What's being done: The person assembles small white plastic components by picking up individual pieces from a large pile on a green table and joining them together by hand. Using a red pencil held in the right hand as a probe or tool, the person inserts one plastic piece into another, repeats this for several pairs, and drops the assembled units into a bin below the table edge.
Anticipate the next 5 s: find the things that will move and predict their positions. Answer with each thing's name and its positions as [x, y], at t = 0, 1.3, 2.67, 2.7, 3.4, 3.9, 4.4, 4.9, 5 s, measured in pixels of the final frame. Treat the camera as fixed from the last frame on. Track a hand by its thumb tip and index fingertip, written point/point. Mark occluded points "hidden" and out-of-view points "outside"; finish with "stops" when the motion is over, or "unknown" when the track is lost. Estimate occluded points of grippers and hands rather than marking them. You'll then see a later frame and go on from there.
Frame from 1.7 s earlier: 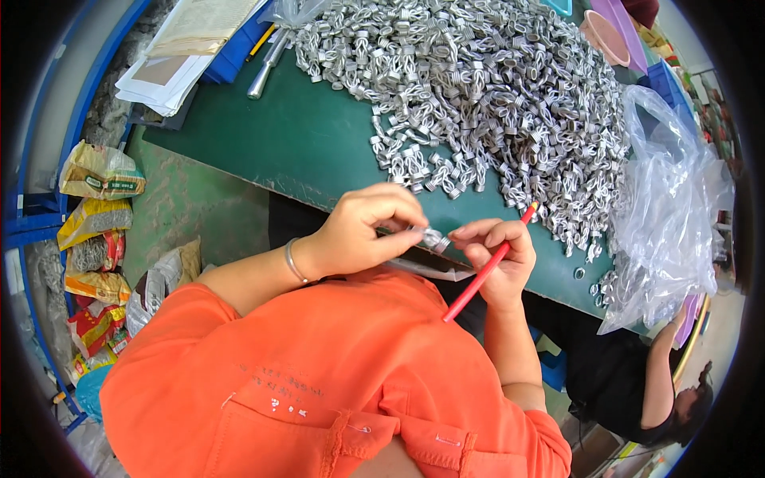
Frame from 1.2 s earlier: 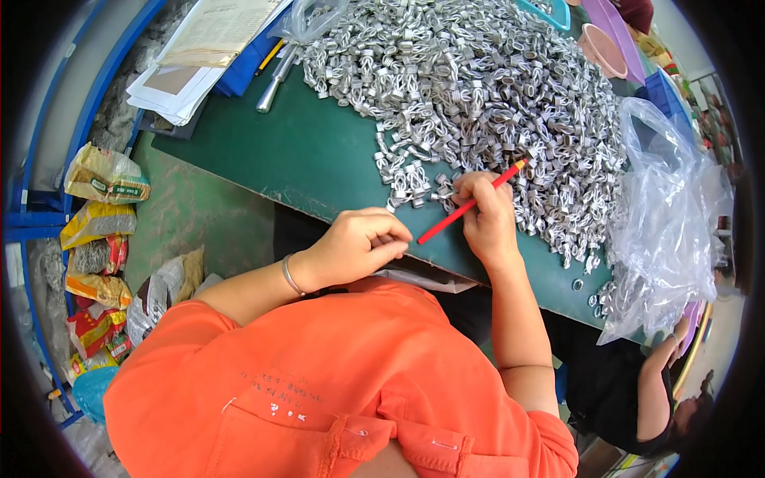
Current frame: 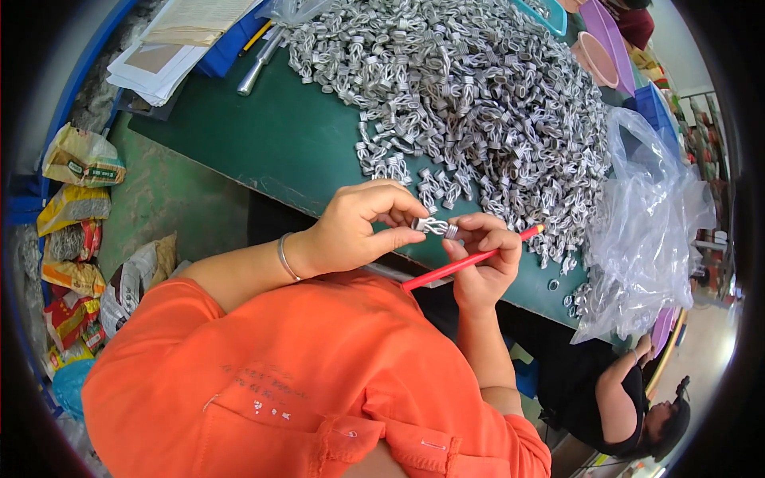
red pencil: [472, 258] [469, 248] [454, 212] [459, 212] [476, 243] [470, 254] [473, 267] [472, 219] [473, 232]
small white plastic piece: hidden hidden [440, 183] [443, 183] [394, 265] hidden hidden hidden hidden
small white plastic piece: hidden hidden hidden hidden [449, 189] [442, 220] [434, 238] hidden hidden
small white plastic piece: hidden hidden hidden hidden [457, 190] [457, 190] [457, 190] [455, 189] [446, 203]
left hand: [413, 237]/[419, 216] [382, 264]/[390, 258] [379, 268]/[389, 258] [381, 262]/[390, 253] [386, 263]/[394, 255] [407, 232]/[414, 219] [410, 244]/[415, 229] [381, 261]/[388, 255] [386, 250]/[393, 239]
right hand: [443, 244]/[478, 244] [449, 232]/[470, 237] [443, 200]/[455, 201] [446, 199]/[458, 203] [460, 228]/[475, 231] [458, 229]/[473, 234] [441, 251]/[476, 253] [460, 202]/[473, 207] [462, 210]/[477, 216]

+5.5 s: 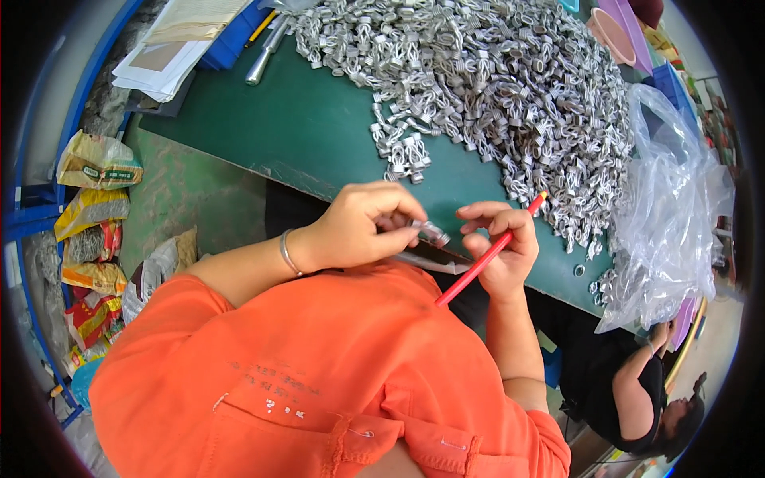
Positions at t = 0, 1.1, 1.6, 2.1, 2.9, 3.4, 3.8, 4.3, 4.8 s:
red pencil: [491, 250] [484, 242] [476, 197] [487, 246] [464, 190] [479, 232] [482, 237] [475, 229] [475, 211]
small white plastic piece: hidden [453, 215] [395, 253] hidden hidden hidden hidden hidden hidden
small white plastic piece: hidden [449, 170] [452, 170] [455, 211] hidden hidden hidden hidden hidden
small white plastic piece: hidden hidden hidden hidden [438, 179] [444, 211] [444, 215] [418, 247] hidden
left hand: [410, 233]/[419, 221] [437, 226]/[445, 202] [395, 259]/[406, 248] [435, 221]/[443, 201] [400, 238]/[402, 235] [423, 219]/[428, 194] [426, 232]/[427, 206] [410, 255]/[413, 242] [397, 214]/[398, 202]
right hand: [458, 230]/[489, 228] [464, 224]/[489, 228] [469, 186]/[478, 186] [470, 218]/[492, 222] [444, 183]/[463, 181] [452, 220]/[482, 221] [458, 222]/[489, 221] [458, 210]/[478, 215] [457, 193]/[475, 201]

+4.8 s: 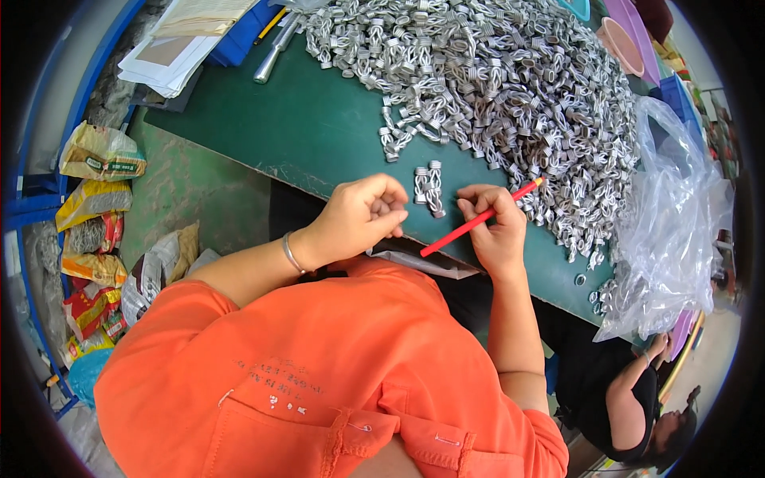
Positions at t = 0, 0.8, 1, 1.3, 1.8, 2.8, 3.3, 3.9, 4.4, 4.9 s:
red pencil: [480, 217] [486, 240] [487, 244] [473, 222] [487, 236] [462, 212] [479, 244] [483, 243] [467, 203] [476, 227]
small white plastic piece: [435, 203] [447, 214] [445, 217] [404, 260] hidden hidden hidden hidden hidden hidden
small white plastic piece: [435, 176] [435, 176] [435, 176] [435, 176] [443, 206] hidden hidden hidden hidden hidden
small white plastic piece: [421, 185] [421, 185] [421, 185] [421, 185] [421, 185] [429, 182] [438, 219] hidden hidden hidden
small white plastic piece: hidden hidden hidden hidden hidden hidden hidden hidden [426, 185] [448, 201]
left hand: [402, 218]/[404, 206] [431, 224]/[437, 202] [425, 226]/[430, 207] [395, 266]/[399, 254] [417, 220]/[422, 202] [390, 253]/[399, 241] [424, 226]/[427, 210] [402, 167]/[399, 140] [421, 190]/[428, 172] [431, 205]/[437, 185]
right hand: [462, 199]/[481, 208] [461, 221]/[489, 226] [460, 229]/[490, 233] [453, 211]/[472, 214] [468, 207]/[488, 213] [439, 197]/[460, 201] [455, 228]/[483, 223] [459, 226]/[484, 227] [453, 202]/[466, 199] [460, 214]/[478, 213]

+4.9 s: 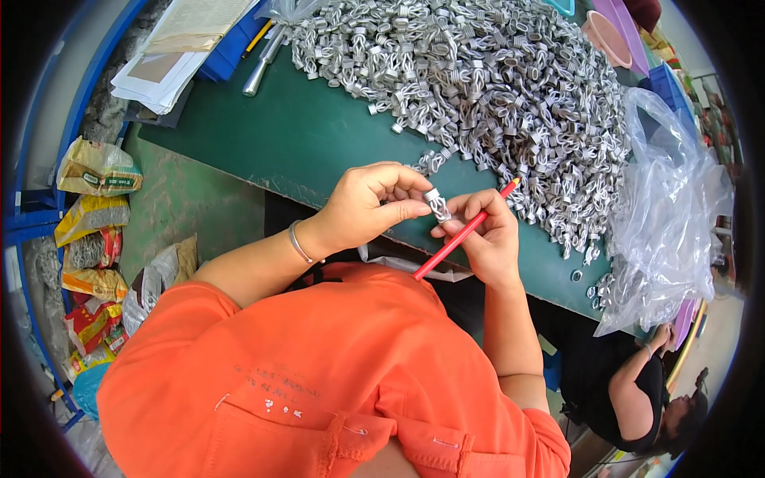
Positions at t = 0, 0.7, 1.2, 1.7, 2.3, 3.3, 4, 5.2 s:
red pencil: [466, 229] [478, 272] [429, 209] [457, 258] [455, 268] [479, 244] [464, 247] [472, 227]
small white plastic piece: [438, 206] [441, 244] hidden hidden hidden hidden hidden hidden
small white plastic piece: hidden [411, 200] [408, 204] [419, 242] [418, 265] hidden hidden hidden
small white plastic piece: hidden [412, 170] [412, 170] [412, 170] [423, 164] [437, 217] [432, 228] hidden
small white plastic piece: hidden hidden hidden hidden hidden [437, 189] [437, 189] [432, 212]
left hand: [421, 210]/[425, 190] [416, 252]/[423, 235] [382, 265]/[387, 254] [401, 238]/[411, 221] [409, 194]/[416, 174] [419, 222]/[423, 201] [424, 236]/[427, 213] [425, 221]/[431, 207]
right hand: [449, 217]/[468, 215] [453, 259]/[486, 262] [420, 203]/[428, 205] [444, 240]/[461, 237] [432, 265]/[452, 262] [455, 230]/[487, 230] [451, 228]/[471, 225] [459, 210]/[476, 211]

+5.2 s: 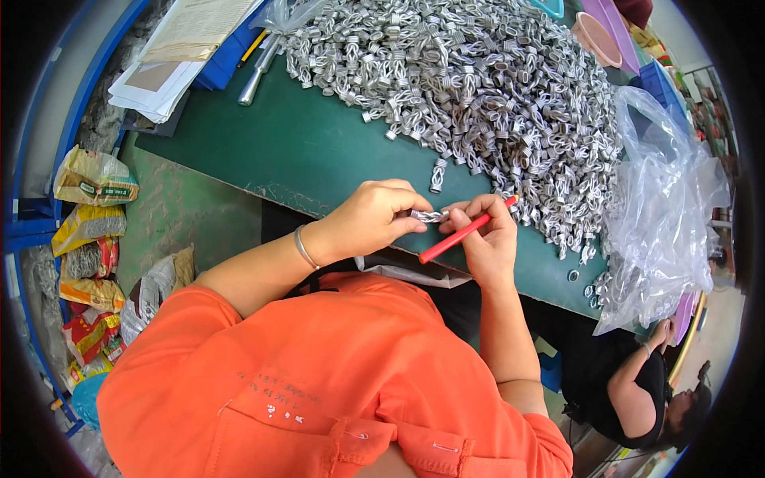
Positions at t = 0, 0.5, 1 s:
red pencil: [467, 231] [478, 262] [469, 217]
small white plastic piece: [428, 216] [428, 245] hidden
left hand: [421, 225]/[426, 212] [409, 248]/[412, 234] [386, 249]/[394, 234]
right hand: [454, 214]/[471, 214] [450, 244]/[479, 243] [452, 197]/[469, 204]

